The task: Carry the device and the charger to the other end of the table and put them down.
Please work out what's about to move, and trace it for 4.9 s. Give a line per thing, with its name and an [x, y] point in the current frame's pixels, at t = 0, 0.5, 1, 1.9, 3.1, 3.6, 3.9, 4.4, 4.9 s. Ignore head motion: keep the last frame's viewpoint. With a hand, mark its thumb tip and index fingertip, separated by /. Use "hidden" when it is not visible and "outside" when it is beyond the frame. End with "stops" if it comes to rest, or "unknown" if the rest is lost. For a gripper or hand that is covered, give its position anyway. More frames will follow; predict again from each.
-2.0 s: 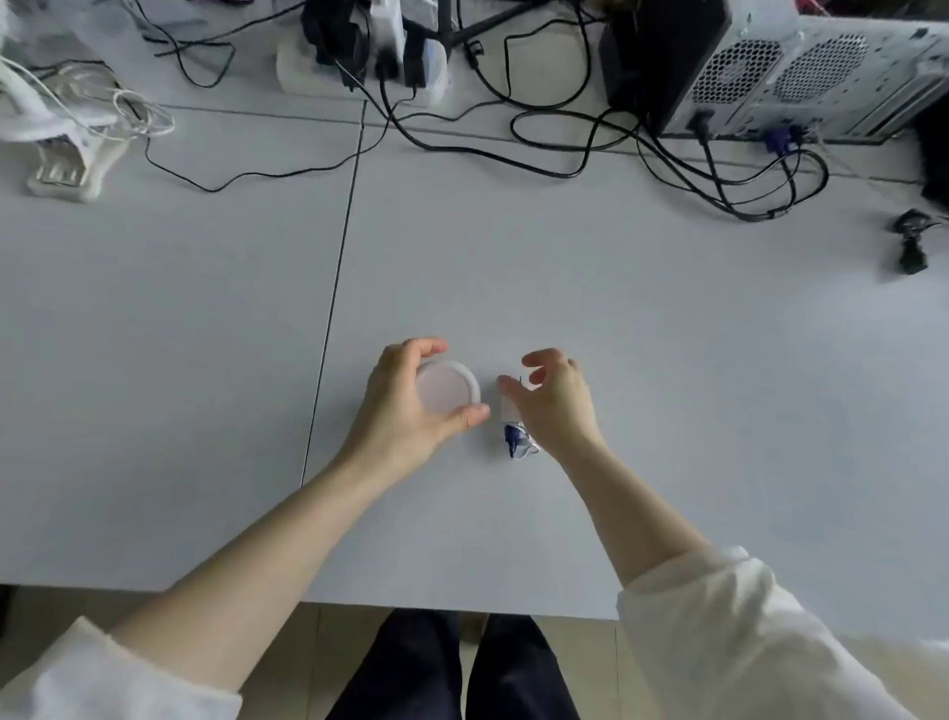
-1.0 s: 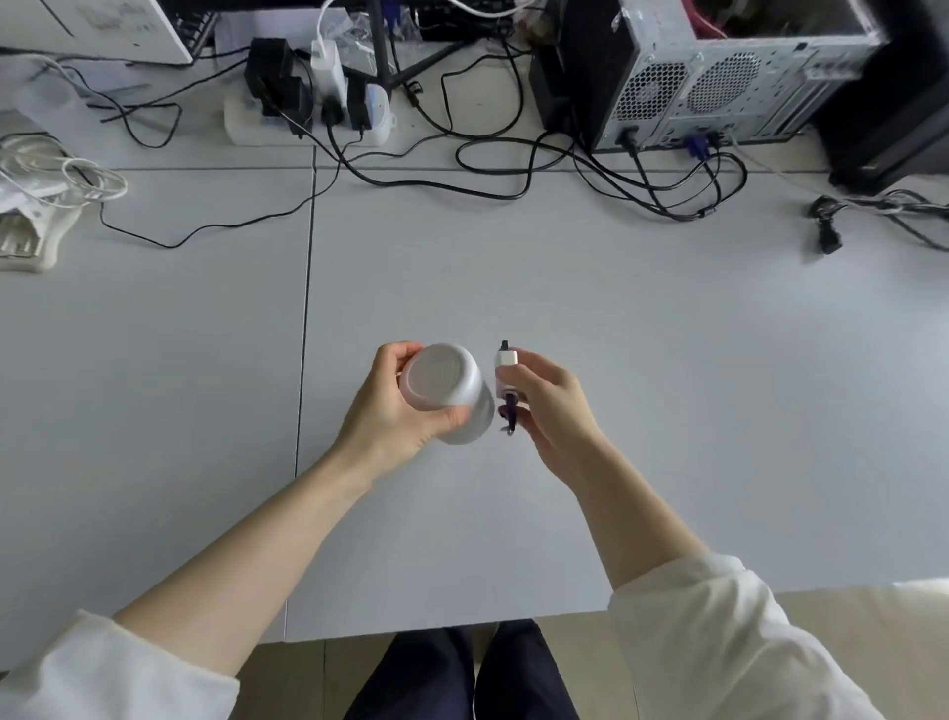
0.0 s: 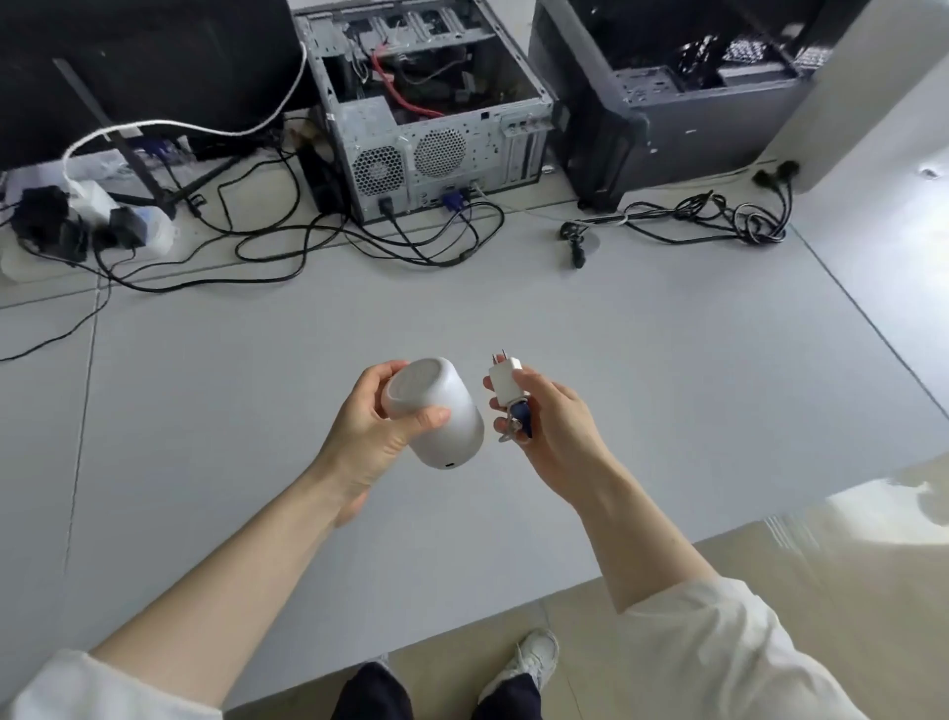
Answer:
white cylindrical device: [434, 411] [659, 367] [743, 295] outside outside outside outside outside outside
white charger with blue-plug data cable: [510, 393] [729, 357] [819, 291] outside outside outside outside outside outside
left hand: [448, 415]/[420, 369] [692, 377]/[625, 322] [759, 309]/[725, 260] outside outside outside outside outside outside
right hand: [513, 377]/[490, 381] [719, 345]/[690, 344] [811, 284]/[780, 283] outside outside outside outside outside outside

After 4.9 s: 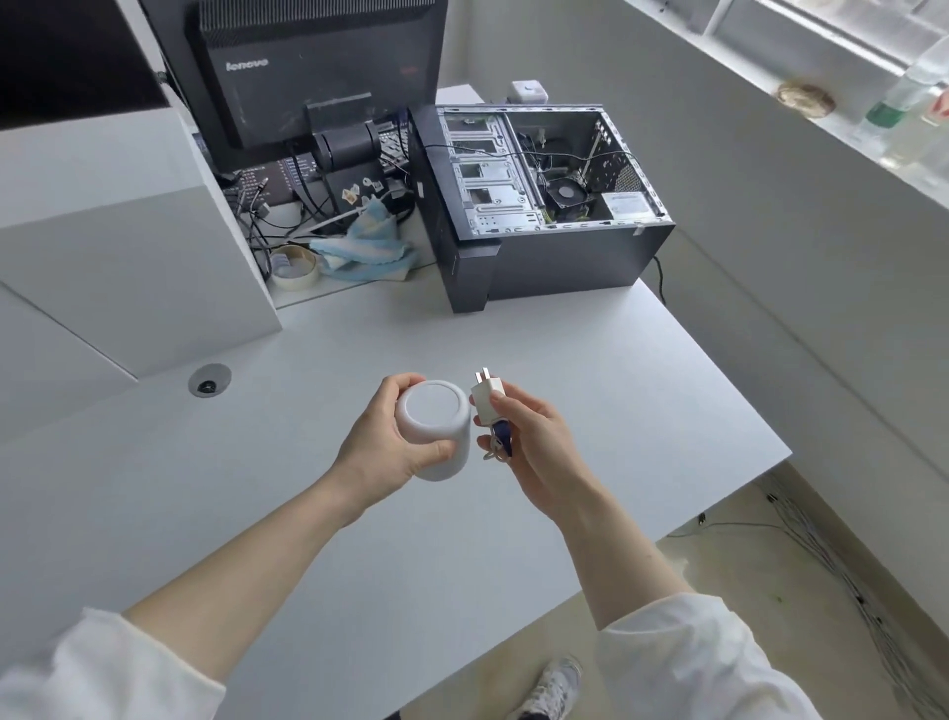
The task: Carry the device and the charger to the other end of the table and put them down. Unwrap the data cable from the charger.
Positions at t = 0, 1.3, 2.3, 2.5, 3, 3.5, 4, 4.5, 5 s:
white cylindrical device: [434, 428] [716, 347] [614, 358] [615, 358] [613, 361] [623, 367] stops
white charger with blue-plug data cable: [492, 411] [722, 346] [620, 361] [613, 362] [604, 362] [609, 364] [612, 361] [632, 306] [611, 310]
left hand: [456, 446]/[428, 384] [700, 372]/[661, 328] [611, 391]/[572, 358] [611, 395]/[576, 358] [611, 395]/[573, 360] [614, 395]/[562, 356] [627, 364]/[606, 354] [643, 300]/[638, 311] [614, 305]/[624, 313]
right hand: [489, 397]/[469, 389] [724, 332]/[700, 327] [618, 361]/[609, 346] [611, 366]/[602, 348] [604, 366]/[599, 348] [607, 369]/[615, 347] [615, 370]/[620, 365] [631, 322]/[639, 309] [654, 304]/[646, 294]

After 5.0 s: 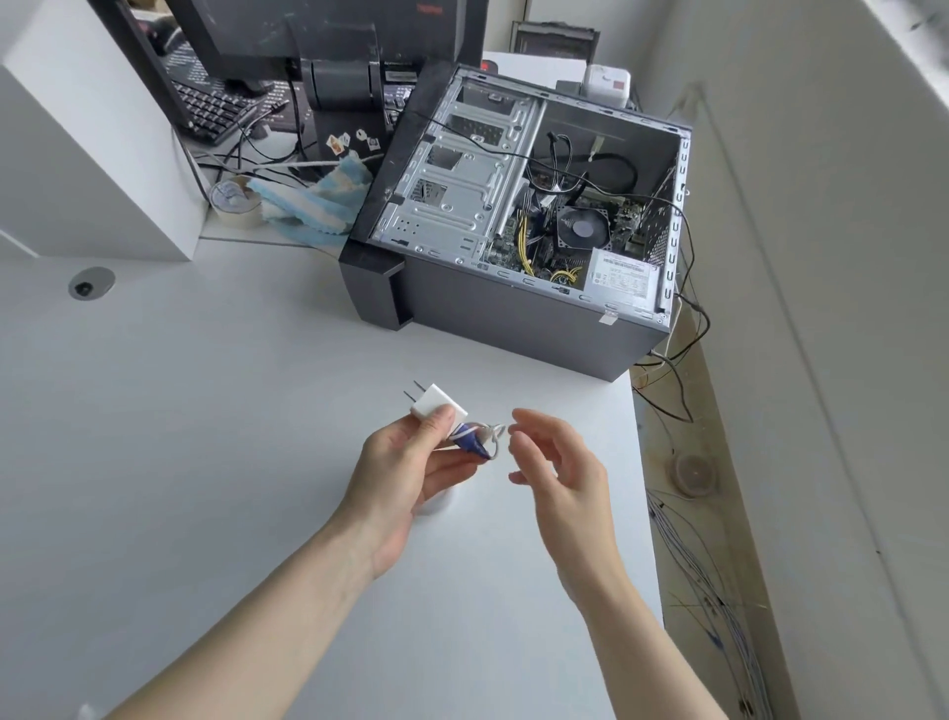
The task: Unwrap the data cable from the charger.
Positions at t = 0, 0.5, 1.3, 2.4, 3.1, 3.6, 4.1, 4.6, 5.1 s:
white charger with blue-plug data cable: [446, 416] [443, 421] [438, 419] [436, 418] [437, 416] [431, 412] [425, 410] [420, 407] [414, 404]
left hand: [448, 411]/[471, 427] [447, 417]/[468, 431] [443, 412]/[463, 423] [440, 413]/[460, 426] [440, 409]/[463, 418] [432, 402]/[454, 414] [424, 402]/[450, 415] [420, 396]/[450, 408] [415, 392]/[440, 403]
right hand: [516, 437]/[512, 418] [487, 441]/[483, 437] [481, 440]/[485, 443] [479, 447]/[483, 447] [488, 433]/[490, 441] [478, 435]/[474, 432] [472, 436]/[468, 436] [472, 435]/[467, 434] [478, 416]/[471, 416]

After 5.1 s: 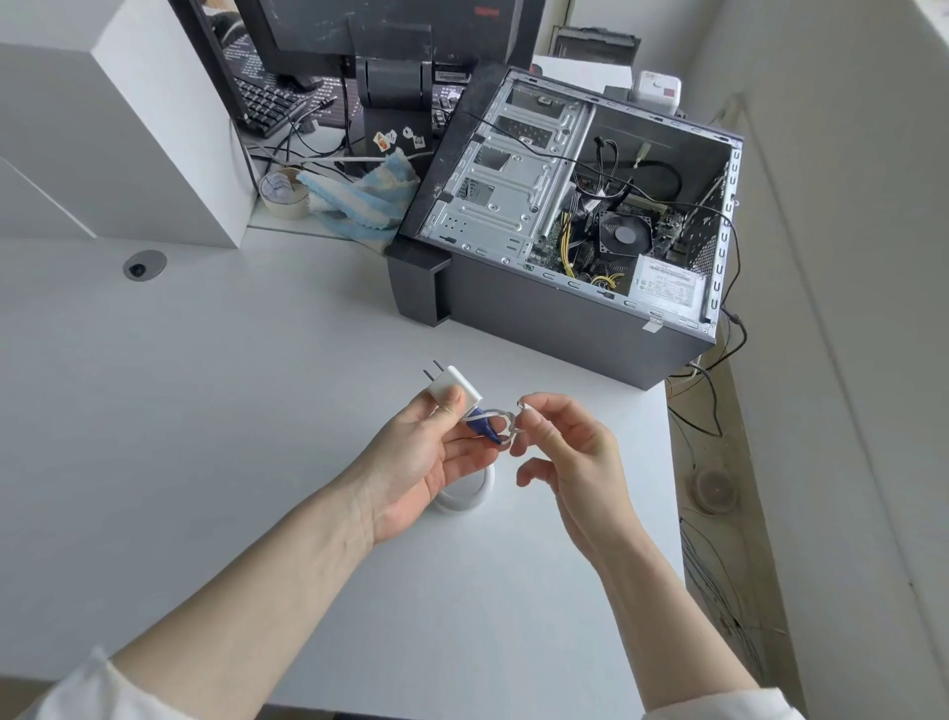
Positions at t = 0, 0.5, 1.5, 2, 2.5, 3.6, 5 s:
right hand: [523, 415]/[517, 414] [533, 419]/[535, 407] [516, 412]/[510, 435] [490, 412]/[498, 417] [505, 407]/[506, 417] [543, 427]/[519, 428] [515, 423]/[501, 403]

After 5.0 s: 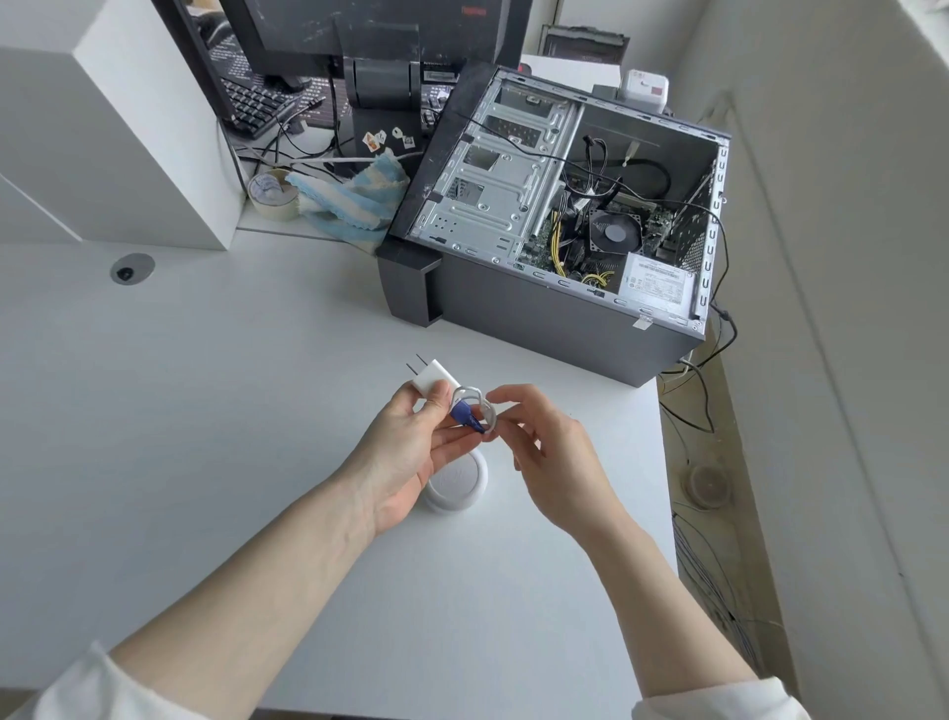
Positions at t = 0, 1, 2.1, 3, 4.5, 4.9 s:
white charger with blue-plug data cable: [442, 389] [436, 391] [448, 373] [383, 344] [546, 409] [543, 407]
left hand: [446, 381]/[465, 390] [438, 385]/[452, 392] [451, 362]/[467, 377] [394, 333]/[406, 343] [550, 406]/[548, 415] [539, 409]/[529, 407]
right hand: [507, 422]/[492, 402] [502, 399]/[494, 424] [528, 437]/[529, 446] [583, 436]/[590, 440] [594, 600]/[593, 608] [590, 595]/[595, 600]

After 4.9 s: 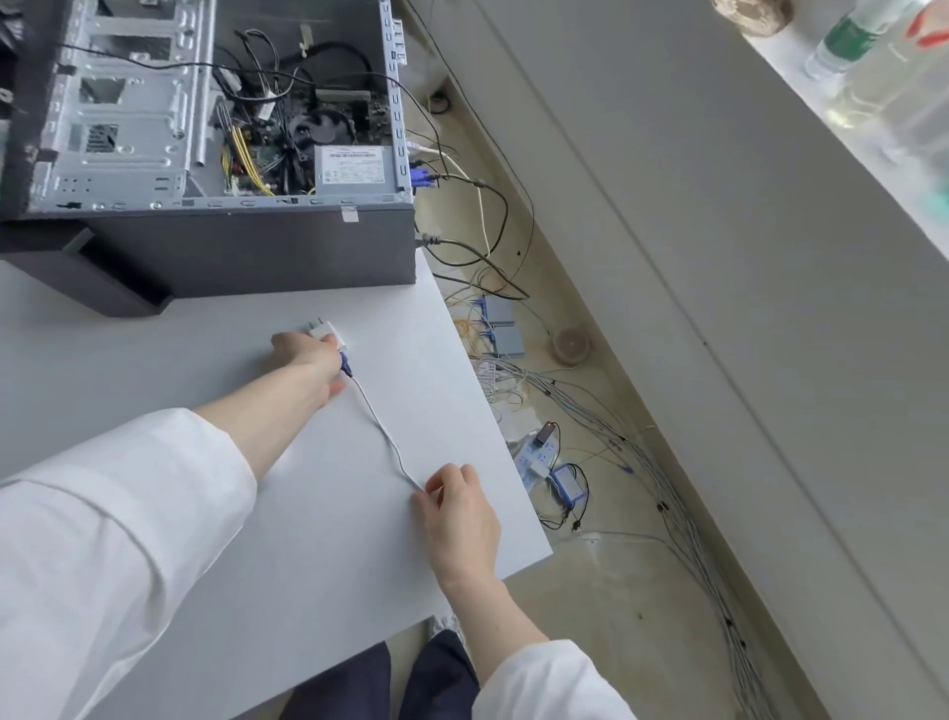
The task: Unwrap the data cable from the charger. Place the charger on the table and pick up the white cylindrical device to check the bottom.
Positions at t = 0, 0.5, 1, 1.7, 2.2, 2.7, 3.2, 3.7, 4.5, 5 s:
white cylindrical device: [232, 454] [232, 454] [232, 454] [228, 451] [207, 437] [203, 431] [213, 429] [206, 415] [224, 410] [223, 413]
left hand: [324, 347]/[320, 349] [305, 306]/[283, 304] [198, 422]/[189, 384] [239, 495]/[215, 429] [220, 477]/[191, 408] [185, 436]/[185, 382] [191, 414]/[207, 394] [173, 385]/[224, 401] [173, 386]/[188, 377] [185, 411]/[206, 384]
right hand: [423, 489]/[431, 492] [402, 478]/[430, 469] [288, 468]/[314, 412] [237, 494]/[232, 416] [205, 481]/[208, 407] [211, 458]/[208, 414] [217, 429]/[225, 425] [220, 391]/[225, 361] [220, 411]/[239, 353] [216, 377]/[232, 383]

